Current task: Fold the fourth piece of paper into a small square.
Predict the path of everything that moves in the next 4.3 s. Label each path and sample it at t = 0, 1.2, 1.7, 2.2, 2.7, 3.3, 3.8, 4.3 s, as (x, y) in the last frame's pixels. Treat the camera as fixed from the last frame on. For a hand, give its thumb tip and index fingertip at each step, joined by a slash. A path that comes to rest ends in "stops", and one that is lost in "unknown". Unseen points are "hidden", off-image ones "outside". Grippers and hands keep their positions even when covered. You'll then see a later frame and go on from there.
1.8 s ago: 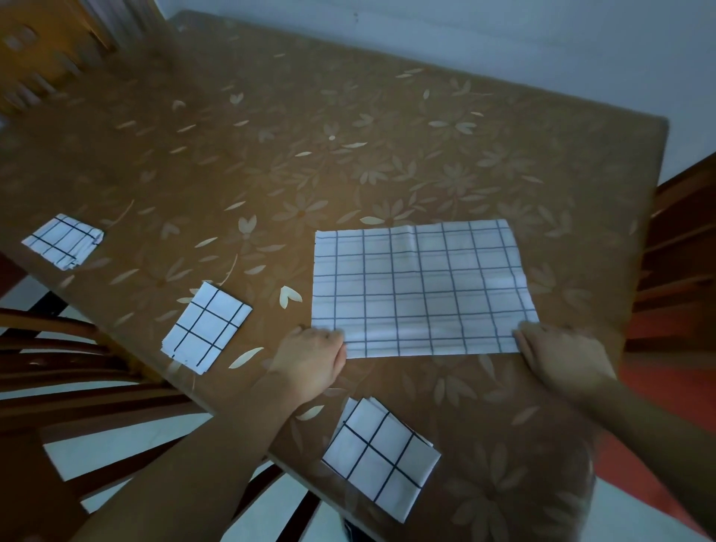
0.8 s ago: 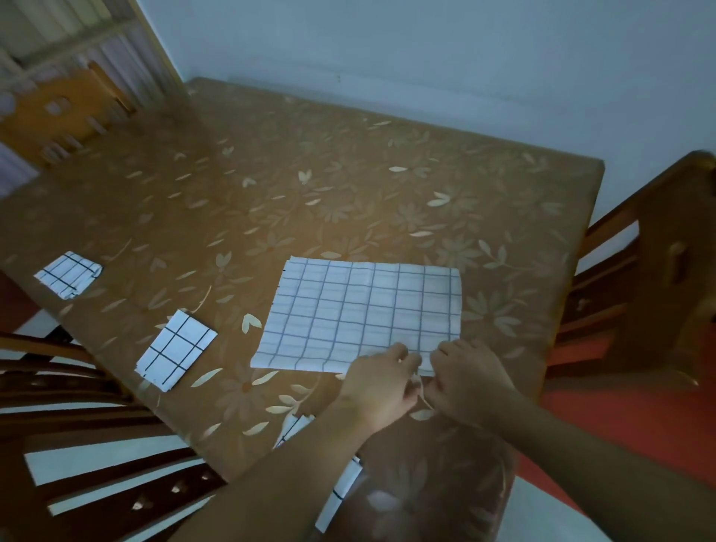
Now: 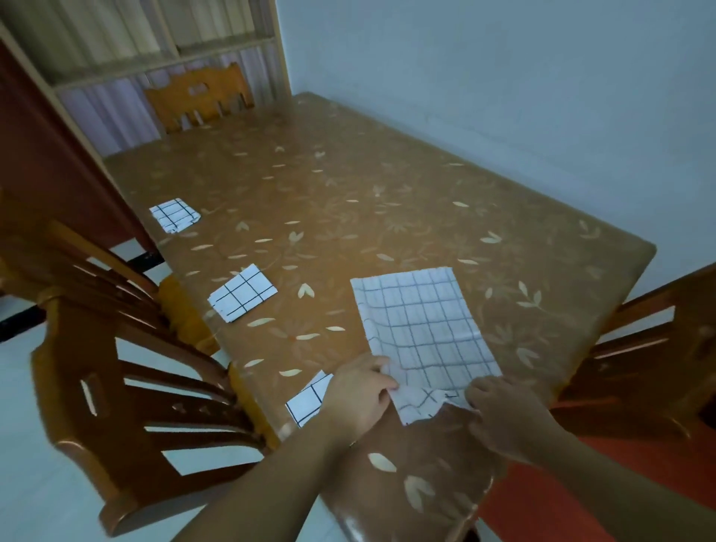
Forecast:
white sheet with thin grey grid: (423, 339) (461, 319) (455, 311) (459, 315) (459, 315) (459, 313) (459, 309) (453, 316)
left hand: (385, 385)/(399, 383) (421, 339)/(422, 338) (413, 311)/(409, 315) (409, 331)/(405, 340) (406, 326)/(399, 343) (441, 310)/(426, 286) (437, 312)/(422, 287) (433, 311)/(420, 287)
right hand: (464, 409)/(467, 405) (509, 325)/(504, 319) (484, 318)/(486, 311) (487, 312)/(492, 312) (497, 311)/(512, 317) (498, 305)/(510, 315) (453, 313)/(455, 314) (512, 346)/(518, 345)

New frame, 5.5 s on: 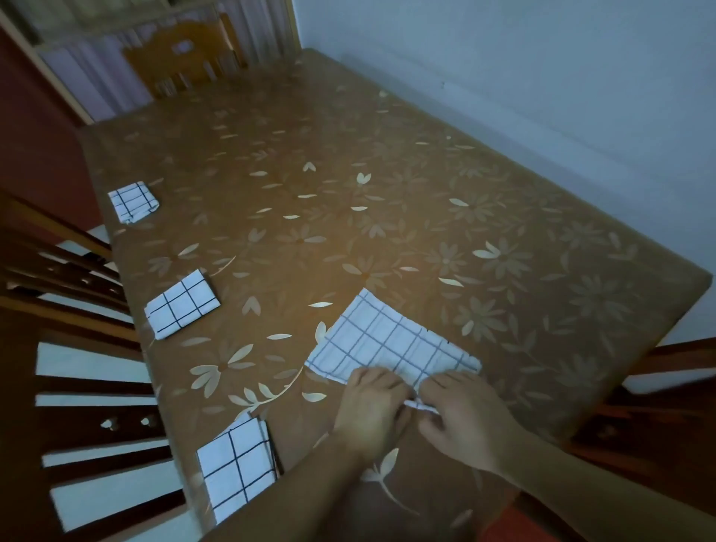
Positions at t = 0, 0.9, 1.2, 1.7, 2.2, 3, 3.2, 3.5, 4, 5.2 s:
white sheet with thin grey grid: (394, 355) (374, 410) (372, 414) (370, 411) (374, 406) (366, 408) (363, 410) (362, 410) (373, 405) hidden
left hand: (413, 411)/(412, 403) (335, 434)/(335, 443) (323, 412)/(316, 441) (320, 402)/(312, 430) (371, 420)/(362, 374) (371, 422)/(357, 374) (354, 429)/(341, 372) stops
right hand: (424, 415)/(430, 411) (422, 432)/(429, 447) (423, 420)/(426, 436) (418, 410)/(424, 428) (417, 399)/(426, 424) (387, 395)/(397, 362) (389, 397)/(396, 362) (379, 429)/(389, 379) (380, 473)/(382, 458) unknown

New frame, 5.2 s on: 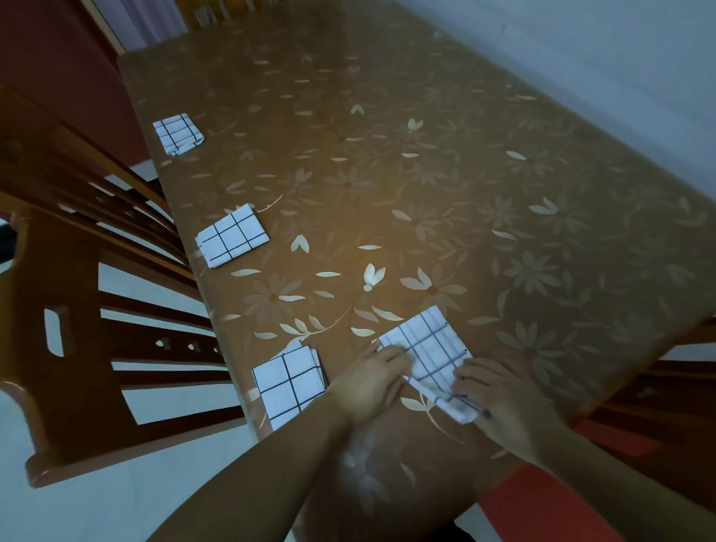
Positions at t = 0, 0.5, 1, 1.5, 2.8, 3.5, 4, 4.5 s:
white sheet with thin grey grid: hidden (423, 369) (426, 355) (417, 360) (419, 354) (419, 366) (426, 368) (368, 313)

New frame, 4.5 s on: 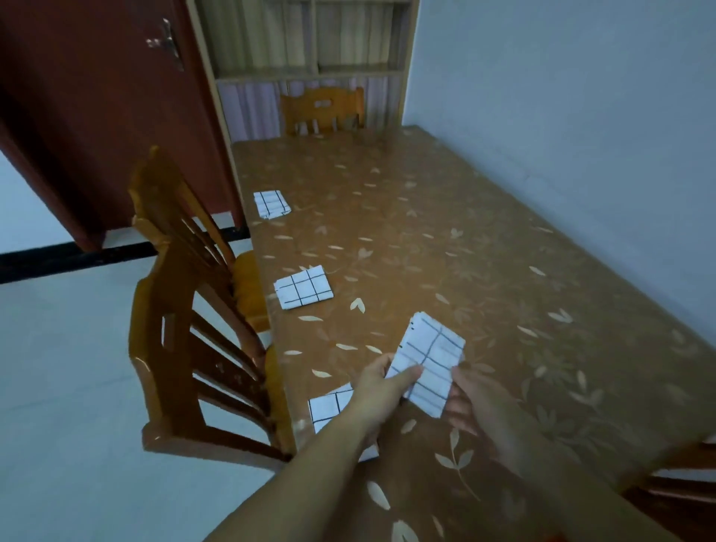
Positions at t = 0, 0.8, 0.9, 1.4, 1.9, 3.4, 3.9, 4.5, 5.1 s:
white sheet with thin grey grid: (426, 363) outside outside outside outside (226, 148) (258, 165) (246, 154) (246, 154)
left hand: (421, 366)/(418, 362) (251, 502)/(265, 490) (231, 524)/(248, 515) outside outside (218, 143)/(220, 143) (252, 160)/(257, 163) (199, 124)/(211, 126) (211, 121)/(224, 122)
right hand: (447, 364)/(442, 373) outside outside outside outside (234, 167)/(224, 165) (260, 177)/(256, 178) (207, 148)/(224, 149) (215, 145)/(233, 145)

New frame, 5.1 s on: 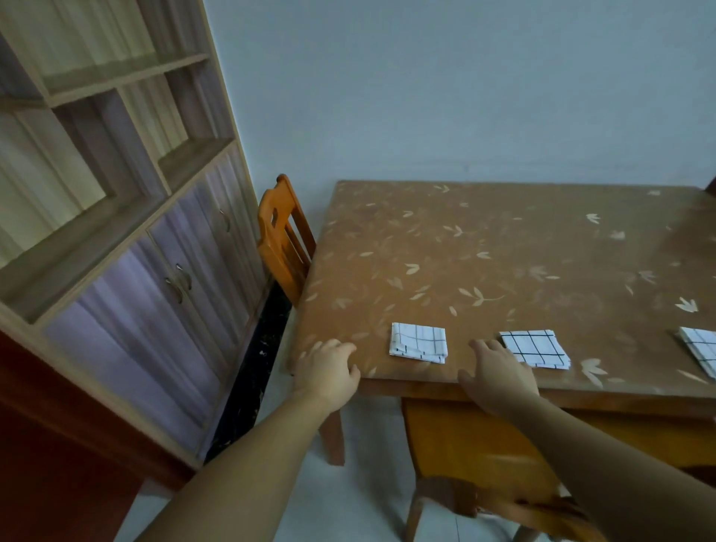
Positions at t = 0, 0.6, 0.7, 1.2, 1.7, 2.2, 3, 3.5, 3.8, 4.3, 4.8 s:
white sheet with thin grey grid: (418, 342) (419, 339) (419, 341) (404, 342) (383, 341) (375, 341) stops
folded white sheet with black grid: (535, 349) (535, 349) (535, 349) (535, 349) (535, 349) (535, 349) (535, 349) (535, 349) (534, 347) (496, 345) (492, 346)
left hand: (356, 357)/(357, 339) (405, 355)/(402, 335) (405, 357)/(399, 338) (381, 355)/(383, 351) (361, 353)/(362, 348) (438, 326)/(437, 312) (583, 363)/(568, 347) (528, 362)/(500, 349) (521, 362)/(509, 357) (481, 356)/(476, 356) (499, 349)/(477, 328)
right hand: (459, 367)/(470, 339) (438, 351)/(441, 338) (439, 357)/(440, 345) (427, 354)/(422, 349) (405, 354)/(401, 347) (530, 344)/(539, 320) (677, 376)/(676, 343) (582, 363)/(588, 364) (561, 361)/(575, 363) (521, 355)/(526, 358) (550, 340)/(547, 327)

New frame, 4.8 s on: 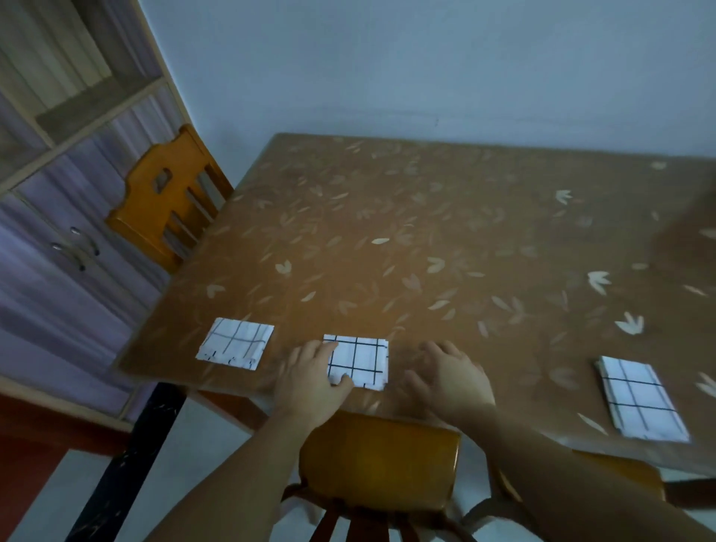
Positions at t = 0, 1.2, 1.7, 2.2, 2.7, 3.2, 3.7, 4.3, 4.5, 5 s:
folded white sheet with wide black grid: (642, 399) (642, 399) (642, 399) (637, 400) (596, 400) (457, 377) (443, 375) (435, 360) stops
left hand: (348, 372)/(335, 340) outside (680, 417)/(655, 377) (636, 399)/(627, 352) (569, 388)/(563, 385) (436, 379)/(428, 362) (431, 385)/(415, 360) outside outside outside
right hand: (407, 369)/(419, 348) outside outside (684, 434)/(692, 431) (646, 403)/(644, 389) (497, 382)/(493, 371) (481, 376)/(476, 359) outside outside outside

